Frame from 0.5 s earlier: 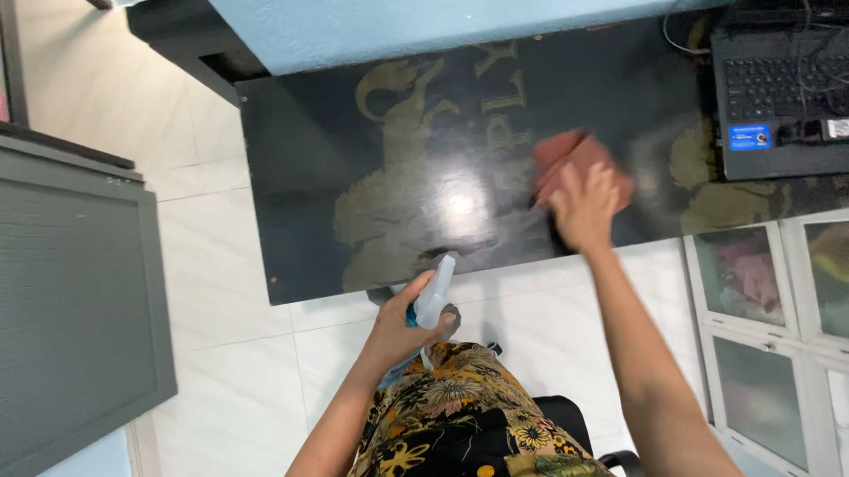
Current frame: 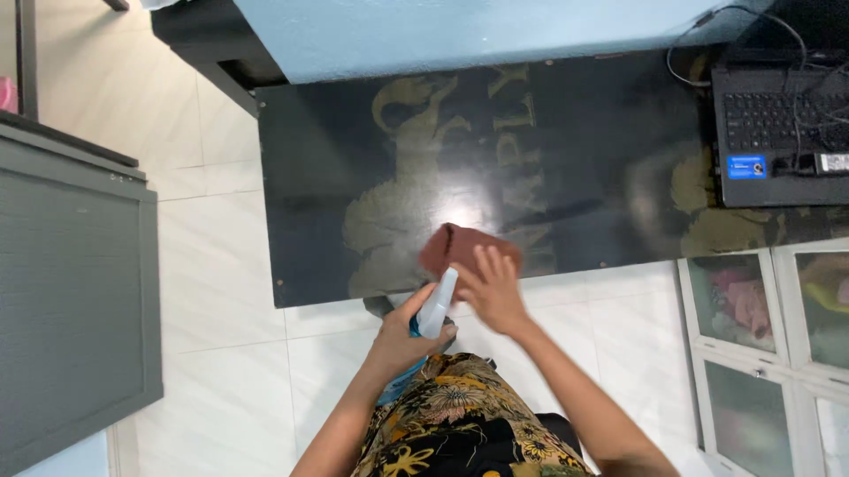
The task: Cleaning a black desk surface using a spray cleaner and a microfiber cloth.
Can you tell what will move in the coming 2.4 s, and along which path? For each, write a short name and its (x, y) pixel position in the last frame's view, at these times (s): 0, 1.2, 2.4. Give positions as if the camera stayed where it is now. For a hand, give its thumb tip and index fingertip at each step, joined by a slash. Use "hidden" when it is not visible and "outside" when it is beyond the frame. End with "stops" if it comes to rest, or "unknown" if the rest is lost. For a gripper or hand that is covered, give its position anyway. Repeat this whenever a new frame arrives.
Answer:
reddish-brown microfiber cloth: (467, 253) (540, 243) (435, 238)
blue spray bottle with white nozzle: (430, 318) (371, 344) (332, 339)
left hand: (455, 330)/(438, 285) (389, 359)/(376, 309) (347, 351)/(334, 304)
right hand: (459, 295)/(454, 264) (533, 283)/(523, 253) (432, 282)/(423, 248)

